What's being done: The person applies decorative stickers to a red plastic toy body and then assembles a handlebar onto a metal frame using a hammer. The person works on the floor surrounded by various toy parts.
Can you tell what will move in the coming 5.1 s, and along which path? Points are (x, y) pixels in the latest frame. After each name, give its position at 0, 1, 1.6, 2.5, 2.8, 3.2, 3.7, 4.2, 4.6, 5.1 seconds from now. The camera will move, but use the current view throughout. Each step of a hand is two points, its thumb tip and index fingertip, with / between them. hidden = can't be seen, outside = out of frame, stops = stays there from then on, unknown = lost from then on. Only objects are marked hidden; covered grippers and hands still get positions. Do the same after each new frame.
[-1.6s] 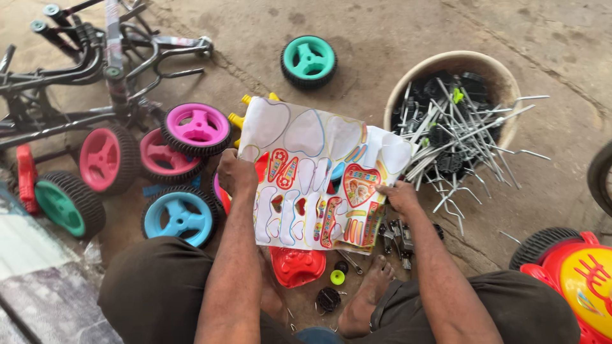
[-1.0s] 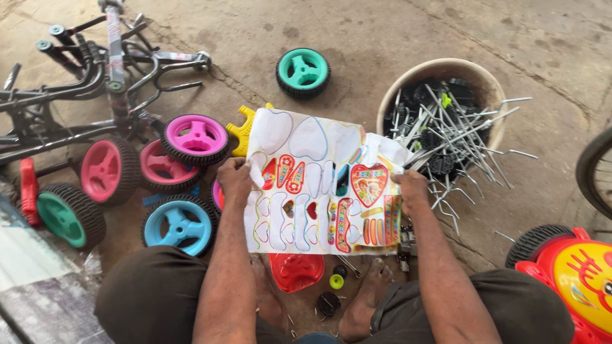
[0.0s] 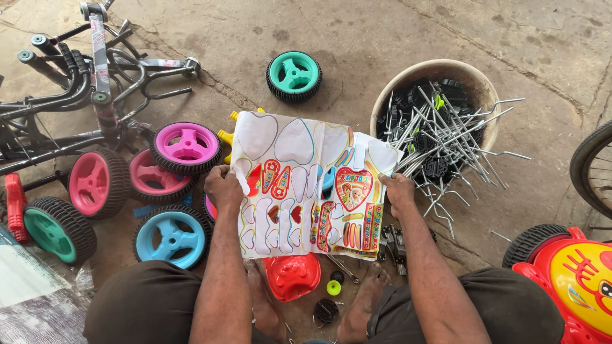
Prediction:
white sticker sheet: (311, 186) (300, 186) (323, 153) (558, 147) (429, 146) (553, 138) outside outside outside outside
left hand: (232, 169)/(230, 167) (231, 168)/(229, 165) (261, 155)/(262, 151) (415, 171)/(422, 159) (342, 142)/(341, 131) (474, 252)/(492, 230) (461, 265)/(473, 251) outside outside outside
right hand: (377, 171)/(378, 171) (359, 176)/(355, 170) (375, 150)/(372, 143) (559, 175)/outside (467, 170)/(480, 140) (561, 233)/(611, 224) outside outside outside outside

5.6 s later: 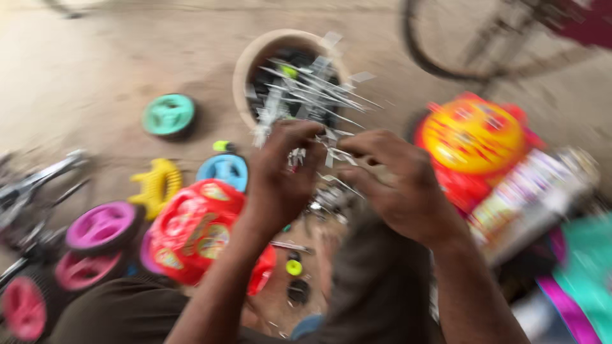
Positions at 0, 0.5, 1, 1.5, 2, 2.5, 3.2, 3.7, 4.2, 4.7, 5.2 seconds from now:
red plastic toy body: (206, 234) (225, 238) (221, 233) (248, 68) (533, 121) (484, 146) (500, 151) hidden hidden hidden hidden
metal tricycle frame: outside outside outside outside outside outside outside outside outside outside (51, 163)
left hand: (318, 149)/(314, 131) (204, 238)/(183, 244) (206, 234)/(185, 232) (185, 163)/(178, 158) (325, 147)/(322, 134) (416, 201)/(411, 184) (401, 153)/(396, 141) (164, 179)/(160, 177) (43, 235)/(8, 243) (34, 215)/(10, 220) (111, 204)/(96, 204)
right hand: (345, 174)/(346, 145) (272, 242)/(281, 221) (273, 218)/(283, 205) (344, 117)/(346, 99) (541, 208)/(534, 186) (527, 202)/(518, 182) (409, 180)/(416, 166) (159, 187)/(149, 182) (250, 226)/(247, 220) (267, 235)/(262, 228) (268, 177)/(266, 171)

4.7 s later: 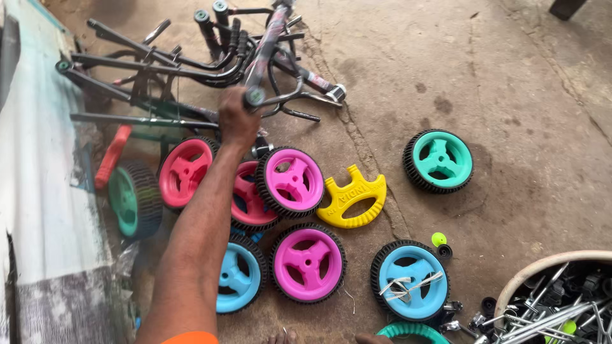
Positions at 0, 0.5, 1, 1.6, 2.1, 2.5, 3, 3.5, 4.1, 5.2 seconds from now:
metal tricycle frame: (268, 53) (373, 155) (327, 194) (331, 192) (331, 192) (331, 192) (331, 192) (331, 192) (331, 192) (419, 283)
black handlebar with fork: (153, 122) (153, 122) (153, 122) (147, 125) (41, 71) (305, 234) outside outside outside outside
left hand: (263, 100)/(251, 86) (329, 199)/(325, 191) (261, 222)/(272, 197) (202, 132)/(200, 122) (132, 70)/(117, 77) (345, 122)/(335, 117) (445, 278)/(452, 273) (424, 244)/(437, 241) (373, 245)/(371, 233) (365, 175)/(383, 172)
right hand: (351, 333)/(353, 318) (430, 320)/(435, 312) (388, 329)/(393, 322) (365, 329)/(367, 317) (374, 320)/(376, 307) (458, 298)/(463, 274) (452, 324)/(455, 305) (434, 288)/(416, 277) (474, 311)/(478, 304) outside

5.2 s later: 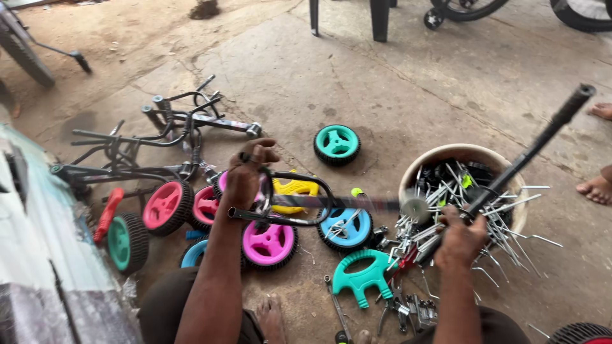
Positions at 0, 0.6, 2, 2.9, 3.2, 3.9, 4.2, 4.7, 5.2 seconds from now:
metal tricycle frame: (325, 203) (353, 246) (352, 224) (324, 242) (321, 239) (336, 193) (337, 189) (334, 176) (338, 184)
black handlebar with fork: (478, 205) (460, 224) (430, 243) (369, 230) (371, 228) (369, 230) (369, 224) (358, 209) (358, 215)
left hand: (261, 147)/(274, 146) (307, 168)/(318, 172) (318, 171)/(316, 170) (328, 303)/(317, 301) (319, 297)/(311, 296) (339, 203)/(345, 205) (334, 201)/(346, 200) (359, 224)/(344, 186) (343, 208)/(345, 199)
right hand: (449, 207)/(463, 206) (456, 241)/(449, 231) (387, 257)/(420, 248) (353, 255)/(366, 240) (353, 251)/(364, 236) (354, 261)/(362, 246) (336, 252)/(354, 237) (324, 239)/(335, 228) (369, 236)/(380, 233)

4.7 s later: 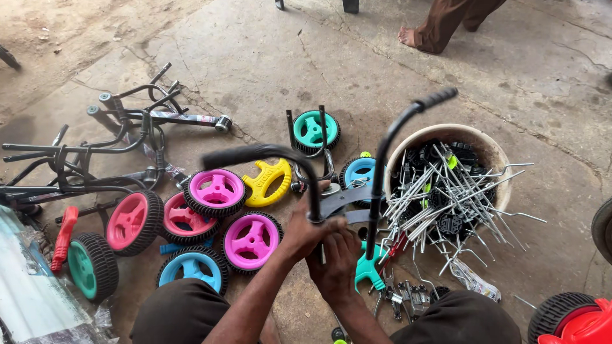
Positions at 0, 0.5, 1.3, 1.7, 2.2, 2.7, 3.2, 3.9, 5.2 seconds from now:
metal tricycle frame: (316, 172) (320, 178) (317, 178) (312, 178) (310, 184) (311, 187) (312, 194) (314, 197) (312, 189)
black handlebar with fork: (344, 205) (344, 209) (330, 210) (319, 201) (313, 153) (317, 160) (319, 176) (326, 184) (384, 193)
left hand: (346, 223)/(327, 181) (328, 204)/(329, 193) (322, 216)/(320, 188) (304, 201)/(309, 180) (295, 131)/(306, 145) (282, 137)/(305, 147) (282, 150)/(307, 162) (287, 166)/(316, 176) (319, 195)/(309, 169)
right hand: (311, 240)/(322, 228) (358, 232)/(368, 228) (347, 239)/(344, 201) (339, 225)/(331, 193) (332, 143)/(321, 152) (341, 148)/(323, 157) (338, 177)/(338, 180) (351, 176)/(328, 181) (419, 217)/(405, 208)

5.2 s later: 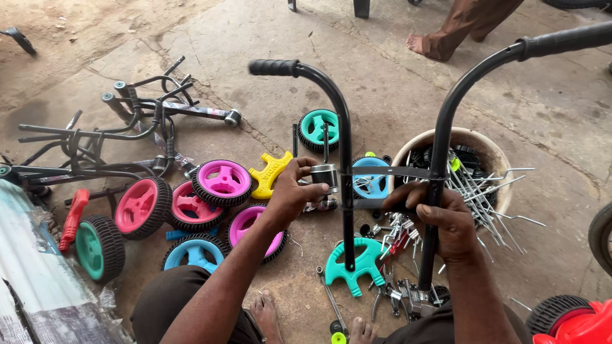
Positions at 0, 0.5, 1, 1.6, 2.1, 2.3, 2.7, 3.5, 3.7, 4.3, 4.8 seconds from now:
metal tricycle frame: (320, 182) (317, 193) (312, 210) (288, 205) (253, 240) stops
black handlebar with fork: (390, 186) (402, 182) (430, 176) (370, 185) (339, 202) (370, 190) (573, 253) (344, 214) (314, 223) (305, 223) (301, 227)
hammer: hidden hidden hidden hidden hidden hidden hidden hidden hidden (588, 289) (328, 273)
left hand: (326, 188)/(317, 163) (350, 237)/(350, 207) (303, 271)/(311, 264) (281, 210)/(272, 199) (355, 221)/(339, 190) (391, 204)/(392, 181) (572, 265)/(579, 241) (328, 210)/(332, 206) (307, 219)/(306, 219) (294, 212)/(293, 212) (291, 212)/(290, 213)
right hand: (423, 211)/(410, 202) (437, 211)/(426, 195) (462, 208)/(453, 193) (393, 202)/(387, 192) (336, 230)/(342, 227) (368, 221)/(378, 218) (499, 255)/(534, 255) (397, 343)/(413, 339) outside/(416, 341) (537, 292)/(549, 301) (328, 255)/(319, 267)

